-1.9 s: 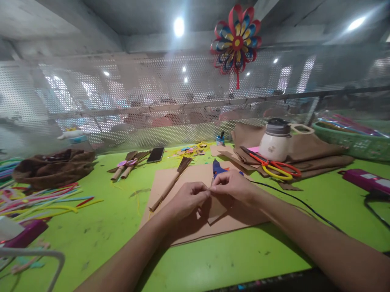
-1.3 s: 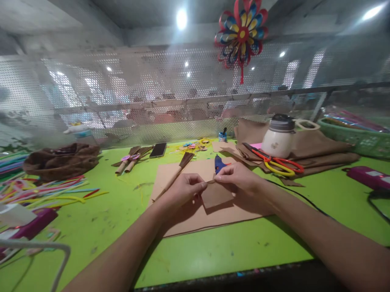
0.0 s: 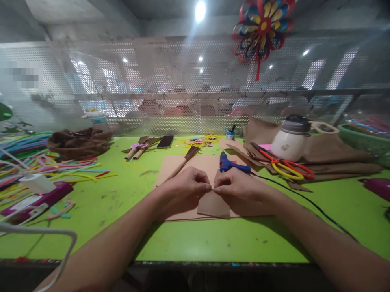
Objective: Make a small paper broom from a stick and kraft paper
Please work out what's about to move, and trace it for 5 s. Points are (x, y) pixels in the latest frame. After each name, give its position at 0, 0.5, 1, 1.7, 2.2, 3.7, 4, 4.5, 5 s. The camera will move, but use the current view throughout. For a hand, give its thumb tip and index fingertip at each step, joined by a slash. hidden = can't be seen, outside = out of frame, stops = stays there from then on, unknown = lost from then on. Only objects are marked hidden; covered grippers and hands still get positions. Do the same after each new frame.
small brown kraft paper piece: (213, 204) (213, 208) (213, 207) (210, 203) (209, 198) (216, 196) (219, 193) (217, 194) (227, 197)
left hand: (213, 188)/(210, 192) (205, 195)/(208, 197) (196, 200)/(204, 199) (211, 182)/(207, 194) (213, 187)/(206, 193) (213, 185)/(209, 193) (211, 187)/(206, 194) (209, 188)/(204, 194) (213, 190)/(214, 194)
right hand: (217, 191)/(218, 196) (224, 197)/(221, 202) (224, 201)/(225, 201) (220, 197)/(220, 197) (221, 188)/(218, 190) (222, 181)/(223, 188) (224, 182)/(227, 187) (222, 182)/(218, 182) (229, 187)/(216, 182)

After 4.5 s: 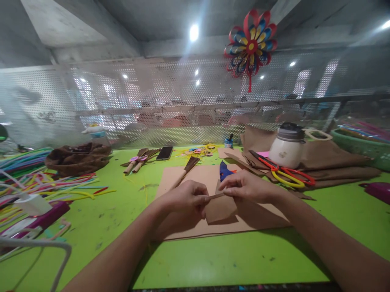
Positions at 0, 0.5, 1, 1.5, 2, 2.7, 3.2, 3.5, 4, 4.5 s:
small brown kraft paper piece: (220, 208) (230, 211) (218, 210) (216, 224) (213, 223) (215, 220) (214, 220) (213, 221) (208, 210) (211, 203)
left hand: (211, 201)/(206, 207) (216, 204)/(216, 208) (216, 202)/(218, 204) (208, 211)/(208, 214) (204, 213)/(208, 213) (202, 218)/(204, 216) (201, 215)/(201, 215) (207, 217)/(203, 218) (205, 189)/(207, 197) (214, 193)/(206, 204)
right hand: (224, 194)/(220, 195) (232, 200)/(218, 195) (228, 207)/(231, 207) (220, 211)/(222, 218) (222, 211)/(227, 219) (222, 214)/(223, 215) (224, 214)/(227, 214) (224, 212)/(227, 218) (226, 203)/(222, 206) (223, 195)/(220, 199)

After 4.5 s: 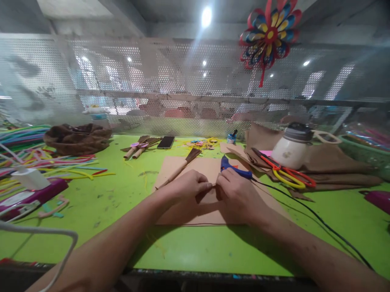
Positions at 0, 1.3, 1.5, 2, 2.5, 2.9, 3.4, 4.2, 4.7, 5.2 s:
small brown kraft paper piece: (210, 195) (218, 196) (218, 196) (219, 190) (218, 193) (218, 211) (212, 212) stops
left hand: (214, 185)/(205, 195) (211, 188)/(209, 196) (213, 188)/(208, 197) (211, 183)/(204, 191) (223, 195)/(225, 203) (217, 199)/(215, 200) (204, 202)/(206, 204) (205, 207)/(208, 206) (200, 207)/(202, 205) (205, 207)/(201, 207)
right hand: (223, 187)/(219, 191) (221, 189)/(223, 196) (221, 188)/(227, 196) (226, 178)/(219, 179) (230, 194)/(227, 197) (221, 202)/(222, 208) (219, 202)/(218, 209) (218, 204)/(215, 207) (218, 208)/(224, 208) (221, 207)/(229, 209)

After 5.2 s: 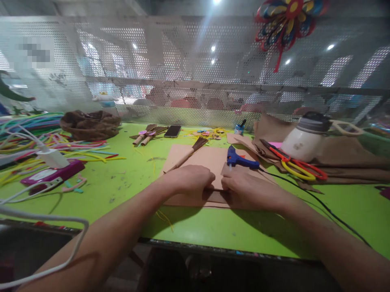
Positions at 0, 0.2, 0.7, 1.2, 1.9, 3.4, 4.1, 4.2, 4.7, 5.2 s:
small brown kraft paper piece: (216, 196) (218, 196) (219, 182) (218, 179) (221, 178) (225, 171) (234, 163) (241, 174) (224, 182) (219, 193)
left hand: (210, 191)/(206, 191) (209, 191)/(205, 191) (219, 175)/(209, 185) (221, 175)/(209, 183) (224, 171)/(217, 180) (219, 166)/(212, 176) (223, 161)/(212, 174) (226, 169)/(216, 181) (221, 164)/(221, 168) (213, 186)/(211, 192)
right hand: (225, 191)/(233, 195) (226, 192)/(231, 195) (228, 184)/(227, 185) (225, 174)/(219, 169) (226, 168)/(226, 172) (231, 162)/(232, 167) (244, 151)/(230, 148) (245, 173)/(228, 154) (231, 181)/(230, 181) (228, 189)/(223, 190)

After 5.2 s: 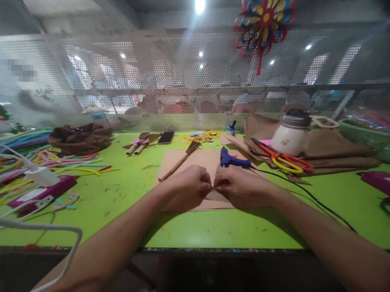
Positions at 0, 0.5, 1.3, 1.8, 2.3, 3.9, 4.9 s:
small brown kraft paper piece: (214, 195) (212, 196) (214, 196) (211, 196) (210, 195) (216, 176) (215, 177)
left hand: (208, 189)/(206, 196) (208, 186)/(208, 190) (203, 191)/(203, 193) (198, 193)/(202, 191) (206, 194)/(199, 194) (209, 174)/(210, 182) (206, 176)/(204, 181)
right hand: (222, 190)/(218, 192) (224, 190)/(220, 195) (222, 192)/(222, 194) (221, 192)/(227, 193) (219, 196)/(220, 196) (218, 171)/(225, 180) (221, 171)/(227, 175)

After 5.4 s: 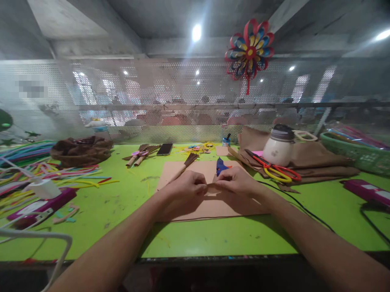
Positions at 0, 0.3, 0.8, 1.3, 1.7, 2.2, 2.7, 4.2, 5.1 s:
small brown kraft paper piece: (212, 188) (212, 188) (211, 191) (213, 187) (225, 207) (218, 198) (211, 196) (211, 203) (212, 194)
left hand: (204, 189)/(202, 195) (207, 189)/(205, 194) (208, 192)/(204, 196) (209, 187)/(207, 191) (216, 201)/(214, 204) (219, 201)/(220, 206) (210, 185)/(208, 191) (212, 205)/(202, 206) (209, 195)/(209, 199)
right hand: (219, 185)/(219, 189) (218, 185)/(218, 189) (219, 188)/(217, 192) (217, 182)/(219, 188) (224, 197)/(214, 194) (225, 199)/(222, 196) (219, 197)/(219, 202) (216, 203)/(223, 205) (224, 194)/(218, 193)

